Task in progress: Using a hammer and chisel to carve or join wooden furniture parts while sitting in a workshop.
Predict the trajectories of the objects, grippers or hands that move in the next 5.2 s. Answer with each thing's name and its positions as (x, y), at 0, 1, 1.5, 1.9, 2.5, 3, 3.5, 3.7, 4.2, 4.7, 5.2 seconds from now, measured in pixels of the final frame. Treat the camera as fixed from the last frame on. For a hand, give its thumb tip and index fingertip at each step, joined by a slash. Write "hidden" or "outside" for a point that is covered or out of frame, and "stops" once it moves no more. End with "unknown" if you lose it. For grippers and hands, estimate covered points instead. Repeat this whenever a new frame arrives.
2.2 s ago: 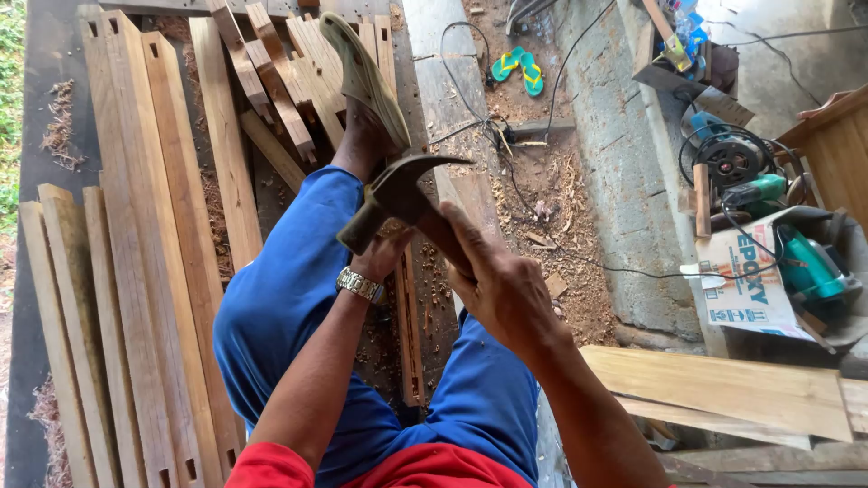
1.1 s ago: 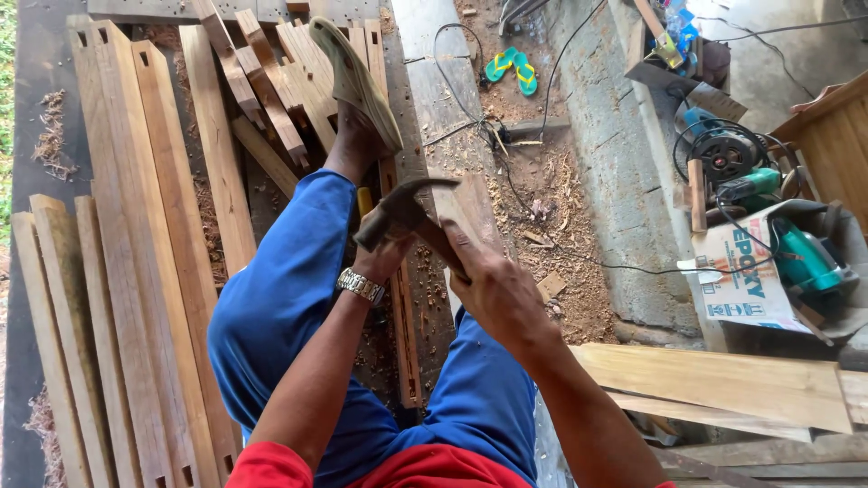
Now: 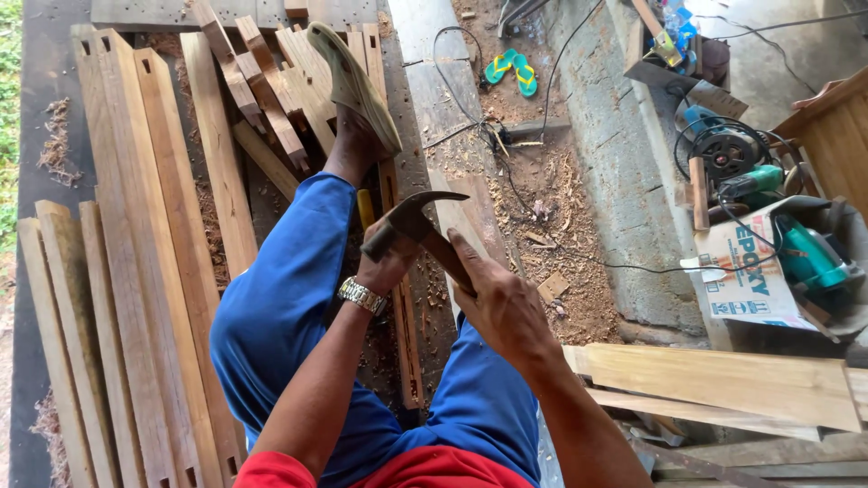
claw hammer with wooden handle: (427, 236) (461, 245) (458, 242) (455, 243) (410, 231) (406, 225) (412, 223) (418, 228) (431, 225) (446, 228) (447, 231)
wooden-handled chisel: hidden (368, 212) (367, 218) (364, 218) (372, 231) (378, 240) (388, 238) (394, 241) hidden hidden hidden
left hand: (426, 241)/(420, 218) (406, 214)/(398, 214) (403, 217)/(398, 215) (400, 217)/(398, 214) (403, 237)/(399, 225) (408, 246)/(409, 228) (417, 243)/(409, 222) stops
right hand: (454, 289)/(457, 228) (476, 298)/(488, 240) (476, 298)/(489, 238) (474, 298)/(486, 238) (446, 286)/(444, 219) (438, 278)/(440, 208) (449, 279)/(449, 209) (449, 283)/(446, 217) (452, 274)/(460, 214) (457, 271)/(474, 214) (456, 280)/(475, 219)

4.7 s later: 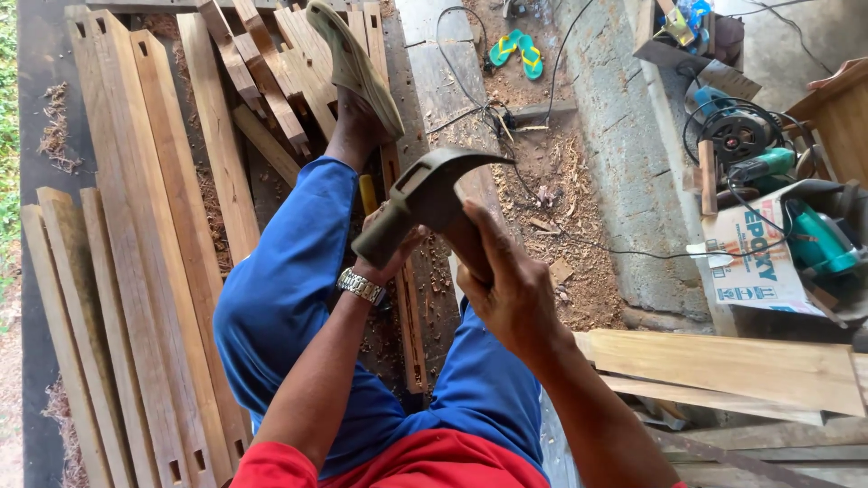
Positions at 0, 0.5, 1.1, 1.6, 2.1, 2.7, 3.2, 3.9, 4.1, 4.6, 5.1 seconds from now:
claw hammer with wooden handle: (449, 220) (450, 223) (459, 247) (464, 250) (470, 251) (471, 249) (467, 250) (457, 248) (448, 246) (436, 246) (436, 246)
wooden-handled chisel: hidden hidden (355, 202) (365, 213) (375, 225) (369, 221) (368, 222) (370, 227) (374, 229) (375, 229) (365, 236)
left hand: (426, 235)/(415, 220) (427, 236)/(414, 218) (393, 200)/(388, 204) (405, 213)/(400, 213) (411, 224)/(404, 225) (407, 217)/(400, 220) (407, 219)/(401, 218) (408, 235)/(404, 225) (371, 216)/(392, 217) (414, 255)/(391, 220) (405, 253)/(393, 227)
right hand: (460, 264)/(477, 206) (459, 273)/(478, 211) (475, 297)/(486, 237) (480, 301)/(493, 241) (484, 304)/(501, 244) (485, 302)/(504, 241) (482, 301)/(496, 241) (477, 300)/(487, 239) (471, 299)/(480, 239) (462, 299)/(464, 236) (463, 298)/(465, 236)

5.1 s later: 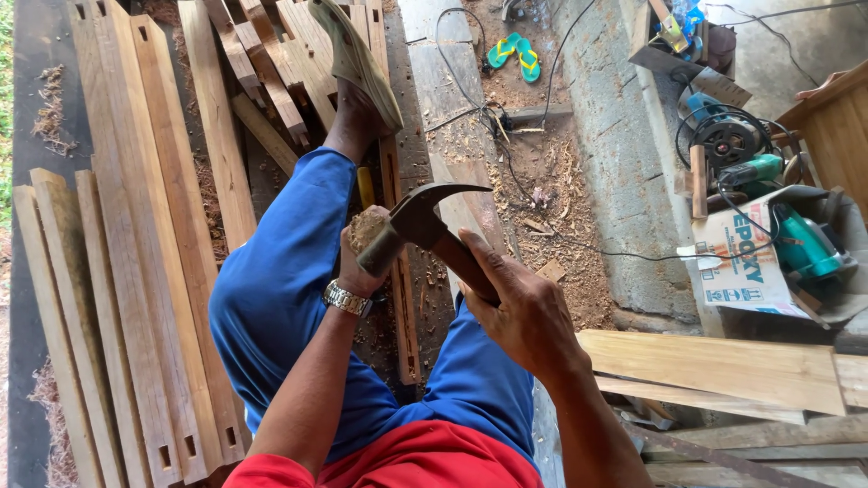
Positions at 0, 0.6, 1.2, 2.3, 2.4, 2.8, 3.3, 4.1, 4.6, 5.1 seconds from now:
claw hammer with wooden handle: (439, 239) (420, 240) (412, 242) (428, 236) (422, 232) (404, 239) (408, 239) (429, 233) (442, 233) (461, 235)
wooden-handled chisel: (368, 228) hidden hidden (365, 224) (362, 223) hidden hidden hidden hidden (399, 221)
left hand: (407, 246)/(396, 220) (417, 242)/(410, 225) (419, 244)/(415, 230) (408, 240)/(395, 212) (402, 237)/(396, 213) (410, 245)/(397, 229) (418, 242)/(418, 227) (431, 242)/(421, 224) (437, 241)/(425, 208) (430, 235)/(424, 212)
right hand: (465, 292)/(469, 229) (450, 291)/(448, 227) (449, 292)/(439, 227) (461, 286)/(459, 222) (456, 285)/(454, 220) (449, 288)/(436, 223) (453, 290)/(438, 224) (458, 284)/(457, 223) (464, 274)/(469, 222) (473, 273)/(493, 226)

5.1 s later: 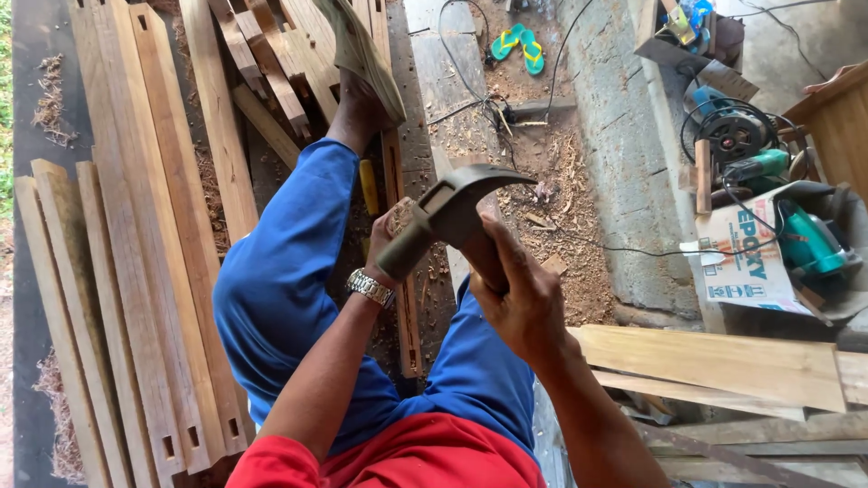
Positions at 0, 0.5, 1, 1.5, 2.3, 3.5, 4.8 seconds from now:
claw hammer with wooden handle: (465, 230) (448, 234) (464, 255) (487, 264) (477, 266) (423, 247) (448, 244)
wooden-handled chisel: (401, 218) (396, 230) (391, 242) (377, 221) (372, 224) hidden hidden
left hand: (432, 232)/(426, 210) (438, 240)/(427, 218) (420, 243)/(415, 244) (418, 220)/(408, 221) (413, 221)/(404, 223) (423, 242)/(410, 227) (443, 248)/(432, 218)
right hand: (475, 268)/(498, 221) (464, 280)/(479, 223) (473, 301)/(488, 247) (487, 308)/(507, 255) (484, 309)/(499, 255) (457, 295)/(450, 228) (476, 295)/(481, 233)

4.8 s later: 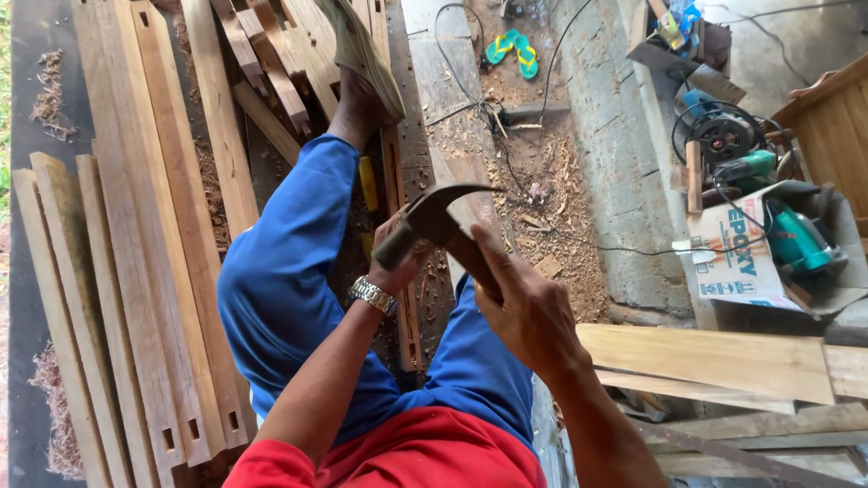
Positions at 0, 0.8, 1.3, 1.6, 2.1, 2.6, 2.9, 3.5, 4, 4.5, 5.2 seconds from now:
claw hammer with wooden handle: (450, 237) (446, 247) (456, 257) (462, 271) (482, 285) (491, 300) (499, 296) (506, 285) (507, 280) (477, 262) (438, 238)
wooden-handled chisel: hidden (413, 228) (417, 239) (425, 248) (396, 231) (369, 213) (379, 223) (382, 229) stops
left hand: (444, 241)/(433, 211) (438, 243)/(425, 217) (443, 254)/(423, 242) (446, 268)/(425, 252) (427, 239)/(421, 230) (412, 215)/(401, 220) (419, 221)/(406, 225) (419, 232)/(414, 230) (419, 233)/(413, 231) (426, 240)/(415, 235) (429, 255)/(414, 234)
right hand: (478, 289)/(483, 225) (464, 296)/(473, 241) (460, 298)/(482, 290) (461, 310)/(489, 291) (478, 322)/(502, 312) (486, 335)/(509, 325) (493, 334)/(512, 317) (493, 328)/(512, 307) (497, 325)/(514, 297) (479, 312)/(498, 268) (459, 281)/(468, 235)

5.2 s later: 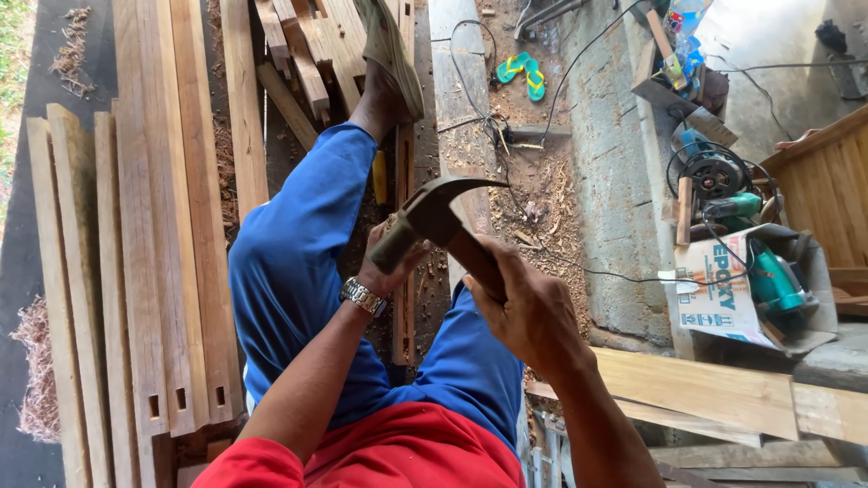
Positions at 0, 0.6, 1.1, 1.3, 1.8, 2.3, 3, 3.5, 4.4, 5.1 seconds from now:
claw hammer with wooden handle: (453, 236) (470, 243) (465, 244) (455, 255) (479, 270) (490, 272) (490, 276) (442, 253) (440, 256) (452, 257)
left hand: (433, 256)/(421, 233) (441, 252)/(432, 229) (447, 254)/(440, 228) (437, 243)/(438, 233) (424, 220)/(417, 221) (432, 235)/(422, 236) (433, 237)/(422, 236) (427, 255)/(422, 235) (435, 259)/(431, 243) (442, 262)/(437, 235)
right hand: (468, 281)/(483, 237) (488, 284)/(498, 251) (486, 290)/(501, 256) (477, 298)/(484, 267) (492, 310)/(504, 287) (499, 313)/(512, 287) (499, 316)/(514, 288) (470, 299)/(476, 264) (473, 299)/(485, 272) (476, 296)/(486, 272)

